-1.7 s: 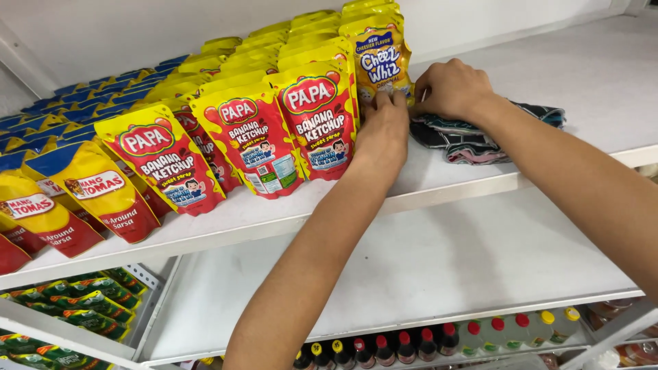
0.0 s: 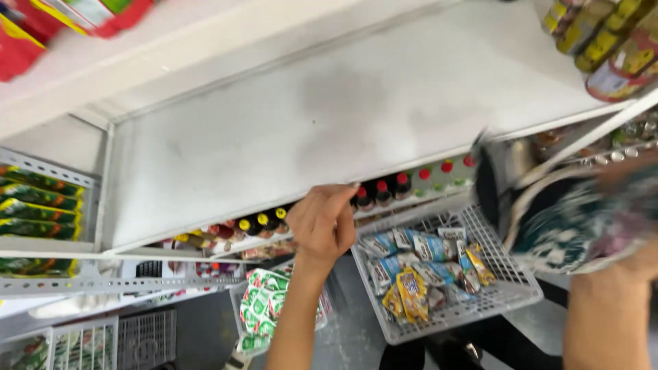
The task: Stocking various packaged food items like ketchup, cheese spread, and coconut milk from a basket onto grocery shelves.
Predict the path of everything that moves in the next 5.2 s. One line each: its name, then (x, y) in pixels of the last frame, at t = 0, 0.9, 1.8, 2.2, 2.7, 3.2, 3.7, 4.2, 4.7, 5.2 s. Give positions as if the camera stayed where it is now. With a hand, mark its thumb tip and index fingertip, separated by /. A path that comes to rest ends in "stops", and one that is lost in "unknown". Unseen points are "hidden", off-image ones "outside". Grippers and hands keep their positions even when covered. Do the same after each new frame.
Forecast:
dark patterned cloth: hidden (491, 361) (461, 300) (463, 310) (425, 330) (443, 332) outside (432, 324) (443, 333) (429, 317)
yellow Cheez Whiz pouch: (413, 293) (409, 296) (420, 291) (421, 297) (424, 310) (391, 290) (382, 319) (364, 294) (377, 307) (422, 286)
left hand: (342, 199)/(354, 190) (411, 298)/(393, 284) (419, 302)/(415, 281) (425, 314)/(431, 288) (383, 309)/(404, 271) (359, 292)/(343, 249) (333, 309)/(371, 252) (340, 315)/(365, 265) (346, 304)/(373, 260) (403, 324)/(377, 255)

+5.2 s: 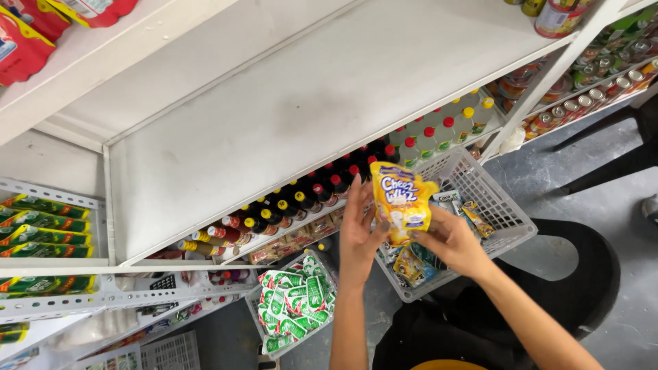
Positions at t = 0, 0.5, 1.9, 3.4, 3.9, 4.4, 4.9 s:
dark patterned cloth: (430, 257) (430, 257) (430, 257) (430, 257) (430, 257) (415, 231) (429, 243)
yellow Cheez Whiz pouch: (402, 201) (379, 155) outside outside hidden hidden hidden
left hand: (389, 222)/(360, 180) (361, 201)/(357, 194) outside outside (377, 147)/(376, 143) (417, 266)/(404, 255) (420, 270)/(412, 268)
right hand: (413, 238)/(408, 212) (405, 191)/(389, 164) outside unknown

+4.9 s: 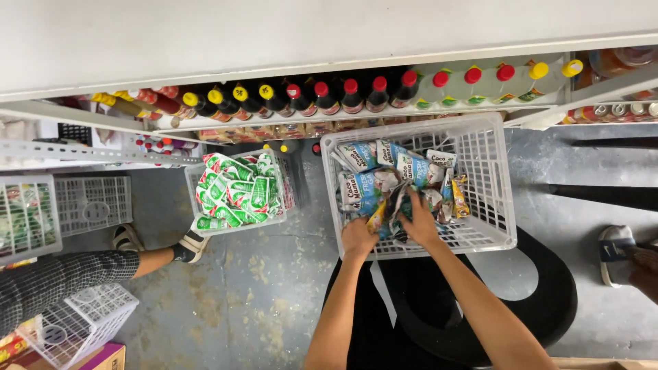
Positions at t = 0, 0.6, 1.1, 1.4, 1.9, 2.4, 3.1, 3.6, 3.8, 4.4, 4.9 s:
dark patterned cloth: (401, 209) (484, 247) (402, 276) (384, 292) (349, 277) (415, 300) (331, 323) (344, 327) (335, 289) (389, 313) (397, 253)
yellow Cheez Whiz pouch: (377, 216) (370, 201) (438, 200) (403, 196) (338, 189) (398, 248) (327, 190) (336, 225) (318, 184) (315, 281) (460, 255)
left hand: (376, 233)/(369, 226) (373, 230)/(368, 192) (380, 256)/(404, 212) (357, 275)/(383, 224) (310, 249)/(316, 185) (367, 274)/(377, 227) (286, 238)/(347, 205) (302, 296)/(343, 214) (288, 237)/(329, 185) (289, 350)/(332, 209) (359, 323)/(359, 255)
right hand: (399, 215)/(409, 189) (485, 263)/(501, 236) (396, 292)/(406, 250) (404, 269)/(419, 215) (329, 312)/(316, 299) (431, 255)/(431, 223) outside/(308, 331) (329, 344)/(341, 291) (322, 344)/(298, 314) (349, 345)/(385, 304) (432, 287)/(437, 257)

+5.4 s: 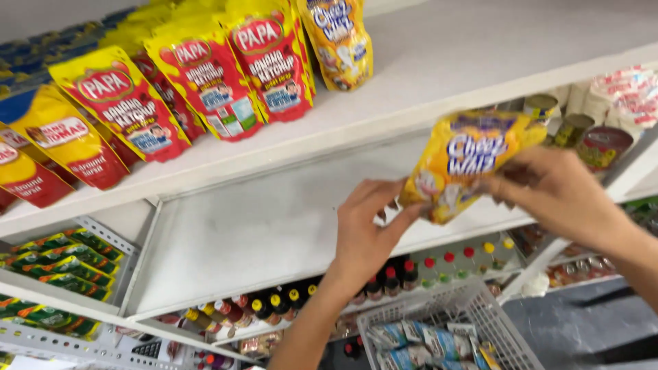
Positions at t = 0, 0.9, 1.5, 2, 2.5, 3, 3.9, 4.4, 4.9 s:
yellow Cheez Whiz pouch: (470, 162) (338, 55) (337, 42) (336, 37) (329, 106) hidden hidden hidden hidden
yellow Cheez Whiz pouch: (509, 368) (509, 368) (509, 368) (509, 368) (509, 368) outside (432, 369) outside outside
left hand: (416, 209)/(408, 183) (339, 94)/(332, 82) (352, 100)/(334, 84) (346, 79)/(337, 81) (383, 187)/(384, 179) outside outside/(424, 364) outside outside
right hand: (485, 188)/(479, 176) (353, 59)/(356, 50) (357, 91)/(369, 50) (423, 49)/(444, 28) (480, 262)/(479, 257) outside outside outside outside

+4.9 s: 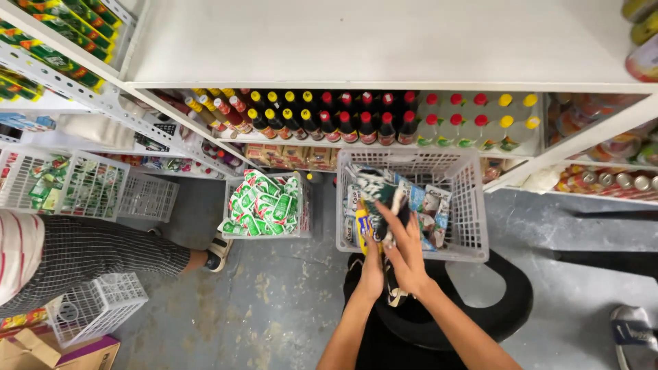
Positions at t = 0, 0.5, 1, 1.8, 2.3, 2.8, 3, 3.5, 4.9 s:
dark patterned cloth: (389, 216) (397, 218) (419, 279) (406, 265) (395, 244) (399, 249) (397, 243) stops
yellow Cheez Whiz pouch: (364, 228) (384, 236) (399, 270) (418, 208) (403, 222) (365, 207) (364, 206) (375, 218) hidden
left hand: (365, 235)/(386, 220) (378, 243)/(400, 226) (366, 248)/(391, 235) (386, 252)/(375, 199) (392, 276)/(376, 212) (333, 241)/(353, 207) (337, 240)/(356, 213) (332, 256)/(364, 219) outside
right hand: (382, 247)/(381, 208) (412, 238)/(407, 207) (421, 230)/(397, 236) (416, 305)/(405, 261) (419, 280)/(407, 233) (407, 241)/(400, 223) (396, 233)/(391, 240) (412, 246)/(418, 251) outside

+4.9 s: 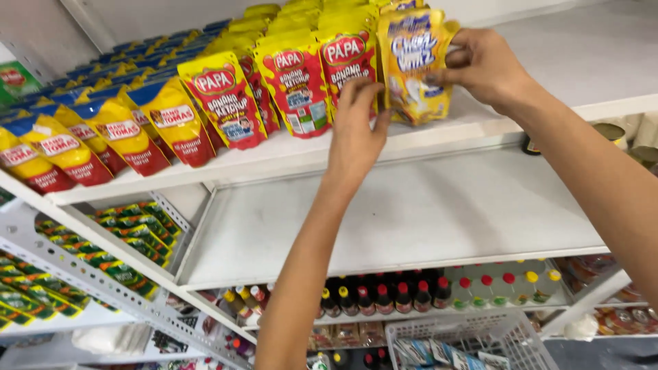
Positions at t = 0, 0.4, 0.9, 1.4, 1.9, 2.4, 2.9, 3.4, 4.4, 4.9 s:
left hand: (389, 111)/(382, 80) (394, 126)/(399, 113) (396, 134)/(393, 112) (394, 129)/(389, 118) (391, 123)/(387, 107) (433, 287)/(431, 273) outside outside outside outside
right hand: (431, 77)/(430, 57) (424, 115)/(427, 88) (421, 126)/(439, 95) (427, 126)/(432, 104) (427, 115)/(455, 69) (467, 255)/(473, 250) outside outside outside outside

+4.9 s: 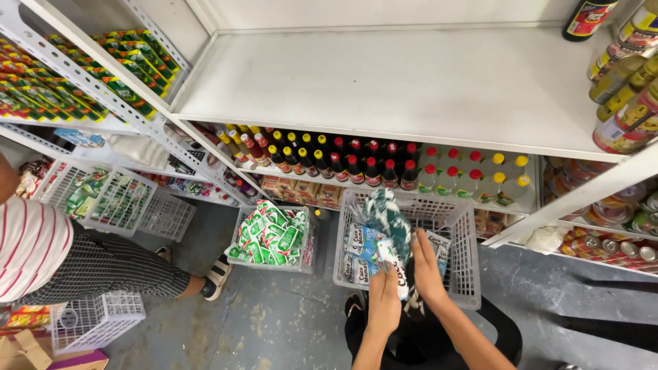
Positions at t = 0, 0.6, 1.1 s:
dark patterned cloth: (391, 224) (440, 259) (417, 286)
blue and white Coco Mama pouch: (386, 259) (403, 244) (404, 290)
left hand: (389, 265)/(402, 272) (390, 241)/(380, 248) (394, 232)/(357, 201)
right hand: (412, 241)/(407, 231) (445, 250)/(432, 250) (424, 295)/(433, 263)

